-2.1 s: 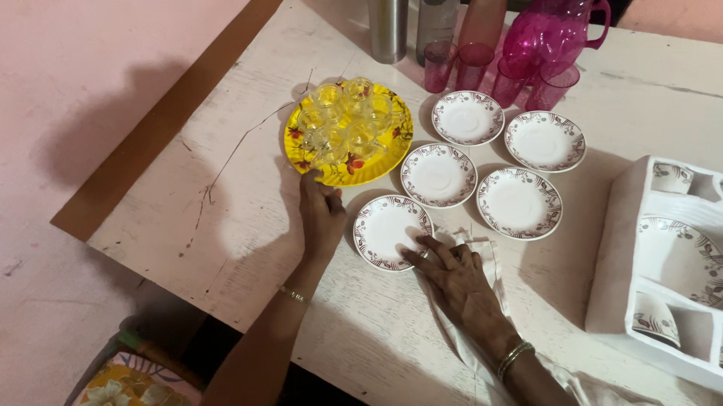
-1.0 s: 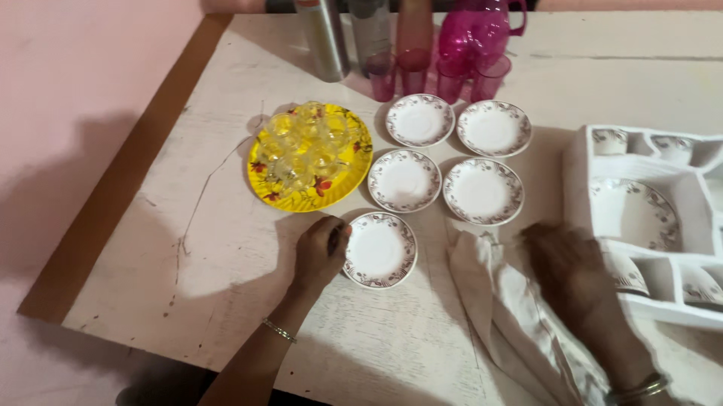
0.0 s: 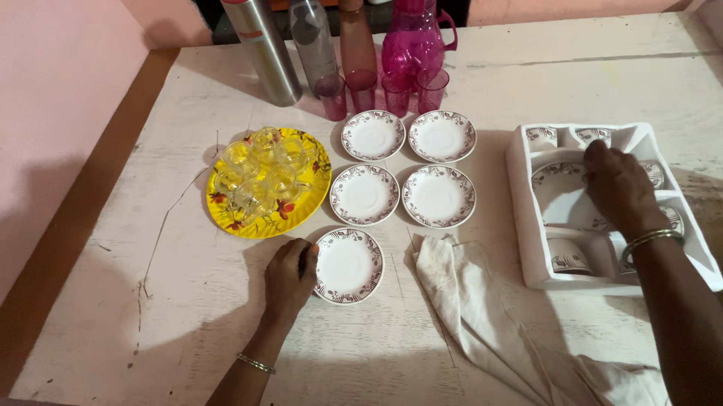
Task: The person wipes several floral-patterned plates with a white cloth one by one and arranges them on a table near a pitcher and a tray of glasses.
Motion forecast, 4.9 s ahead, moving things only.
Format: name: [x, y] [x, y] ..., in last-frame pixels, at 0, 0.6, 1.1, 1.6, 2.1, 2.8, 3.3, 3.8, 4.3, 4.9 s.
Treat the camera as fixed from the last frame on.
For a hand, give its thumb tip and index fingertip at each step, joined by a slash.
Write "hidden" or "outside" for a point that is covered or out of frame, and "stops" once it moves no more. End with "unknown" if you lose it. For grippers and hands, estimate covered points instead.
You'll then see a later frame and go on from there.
white floral-rimmed saucer: [567, 195] [624, 167] [421, 287] [421, 281] [419, 291] [421, 282] [422, 287] [419, 290] [417, 283] [420, 280]
left hand: [315, 247]/[309, 251] [311, 247]/[305, 252] [296, 243]/[303, 254] [339, 295]/[335, 288] [352, 294]/[352, 294] [371, 230]/[371, 220] [376, 226]/[361, 216] [380, 226]/[360, 214] [379, 296]/[357, 240] [392, 287]/[359, 237]
right hand: [591, 165]/[591, 160] [661, 167]/[658, 161] [450, 272]/[439, 268] [446, 271]/[435, 265] [448, 276]/[441, 271] [448, 273]/[442, 266] [438, 289]/[441, 267] [431, 297]/[434, 273] [447, 273]/[442, 267] [451, 271]/[445, 262]

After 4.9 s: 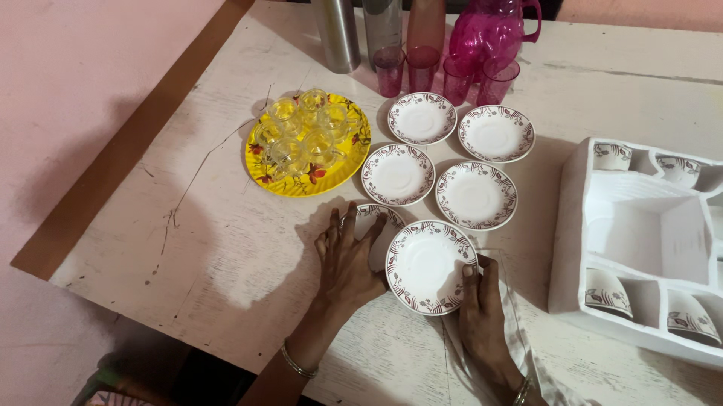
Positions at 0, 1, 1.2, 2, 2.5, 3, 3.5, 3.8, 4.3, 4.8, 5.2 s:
white floral-rimmed saucer: [432, 267] [474, 250] [459, 213] [460, 222] [464, 223] [471, 228] [479, 243] [456, 235] [475, 244] [473, 242] [468, 243]
white cloth: [515, 341] [515, 341] [515, 341] [504, 335] [470, 295] [454, 286] [466, 295] [444, 284] [453, 294] [453, 290] [439, 295]
left hand: [404, 271]/[382, 213] [449, 223]/[461, 215] [418, 206]/[436, 192] [419, 213]/[433, 195] [421, 214]/[438, 197] [430, 215]/[446, 205] [426, 216]/[448, 212] [403, 218]/[436, 207] [426, 221]/[456, 216] [418, 219]/[448, 213] [426, 219]/[443, 229]
right hand: [468, 269]/[466, 259] [520, 267]/[511, 248] [499, 273]/[484, 263] [462, 345]/[452, 298] [487, 222]/[483, 192] [451, 231]/[446, 208] [470, 227]/[467, 214] [434, 276]/[433, 248] [445, 256]/[443, 224] [451, 262]/[455, 243] [441, 289]/[436, 257]

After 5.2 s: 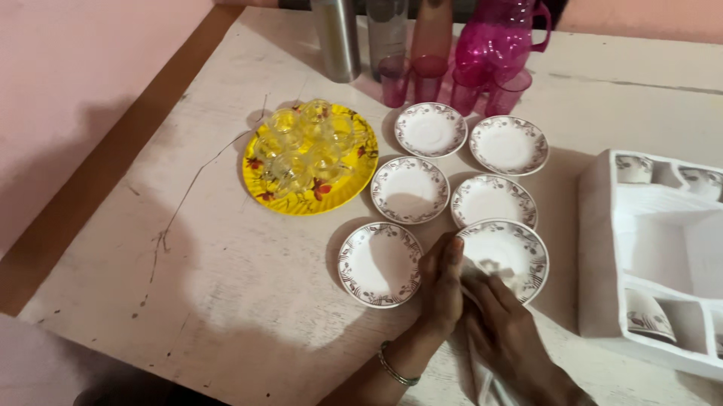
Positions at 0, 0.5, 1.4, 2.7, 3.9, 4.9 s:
white floral-rimmed saucer: [499, 265] [500, 267] [496, 251] [501, 264] [499, 258] [504, 261]
white cloth: [480, 327] [477, 326] [480, 338] [528, 315] [531, 312] [506, 254]
left hand: [453, 240]/[470, 250] [444, 240]/[477, 251] [445, 240]/[461, 233] [462, 239]/[477, 228] [443, 238]/[468, 246] [463, 240]/[479, 241]
right hand: [470, 314]/[465, 281] [463, 268]/[465, 236] [518, 293]/[526, 276] [518, 242]/[521, 214] [506, 284]/[504, 246] [485, 275]/[494, 259]

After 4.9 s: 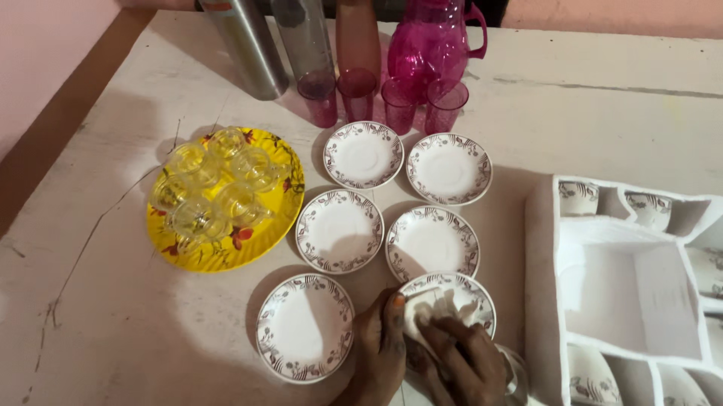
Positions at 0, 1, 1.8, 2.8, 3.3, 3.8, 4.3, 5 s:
white floral-rimmed saucer: [444, 321] [443, 323] [439, 330] [460, 348] [453, 350] stops
white cloth: [435, 333] [440, 321] [452, 374] [482, 386] [474, 385] [475, 383] [475, 388] [482, 395]
left hand: [398, 300]/[418, 297] [385, 284]/[399, 278] [393, 301]/[414, 303] [430, 308]/[436, 308] [430, 304]/[432, 319] stops
right hand: [418, 352]/[423, 336] [420, 305]/[425, 279] [440, 358]/[443, 331] [487, 214]/[461, 186] [470, 208]/[455, 190] [465, 218]/[448, 197] [458, 225]/[457, 205] [473, 239]/[480, 216]

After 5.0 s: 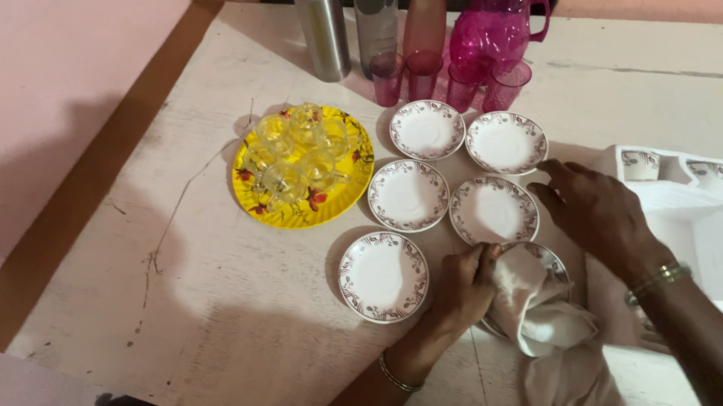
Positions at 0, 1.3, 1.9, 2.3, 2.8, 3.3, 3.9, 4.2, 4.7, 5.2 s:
white floral-rimmed saucer: [522, 290] [510, 277] [519, 282] [527, 289] [528, 300] [519, 282] [520, 287] [519, 285] [525, 291] [518, 287]
white cloth: [548, 325] [567, 356] [569, 360] [572, 362] [559, 365] [560, 368] [565, 369] [563, 368] [565, 382] [556, 365]
left hand: [495, 249]/[498, 267] [462, 244]/[481, 240] [470, 252]/[487, 253] [471, 256]/[491, 255] [475, 253]/[489, 271] [471, 247]/[483, 267] [465, 251]/[490, 259] [471, 248]/[487, 267] [468, 248]/[487, 271] [475, 249]/[485, 272]
right hand: [538, 193]/[544, 173] [471, 328]/[474, 281] [508, 348]/[505, 313] [498, 277]/[497, 241] [494, 294]/[490, 263] [499, 335]/[499, 305] [479, 300]/[482, 265] [509, 339]/[500, 314] [475, 306]/[476, 270] [520, 318]/[520, 298]

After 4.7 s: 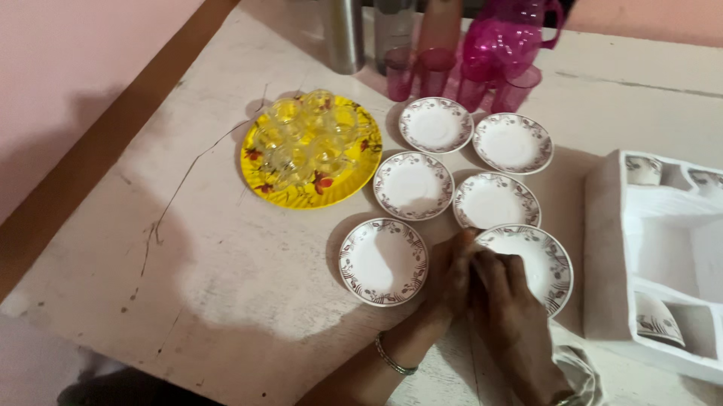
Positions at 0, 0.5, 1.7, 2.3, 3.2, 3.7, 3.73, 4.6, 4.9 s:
white floral-rimmed saucer: [520, 274] [514, 269] [517, 272] [514, 273] [523, 283] [527, 270] [526, 269] [515, 242] [514, 237]
white cloth: [554, 355] [547, 344] [557, 354] [556, 356] outside stops
white foam box with cups: [678, 259] [678, 259] [678, 259] [678, 259] [678, 259] [678, 259] [678, 259] [697, 254] outside
left hand: [467, 231]/[485, 255] [475, 231]/[483, 255] [470, 233]/[488, 246] [473, 233]/[482, 252] [472, 234]/[484, 247] [479, 235]/[501, 236] [481, 237]/[501, 235] [480, 229]/[489, 221] [478, 228]/[484, 215]
right hand: [472, 287]/[475, 252] [514, 301]/[515, 281] [485, 273]/[485, 244] [493, 292]/[489, 264] [539, 343]/[511, 296] [539, 319]/[518, 283] [539, 320]/[517, 282] [602, 293]/[615, 254] [637, 251]/[647, 230]

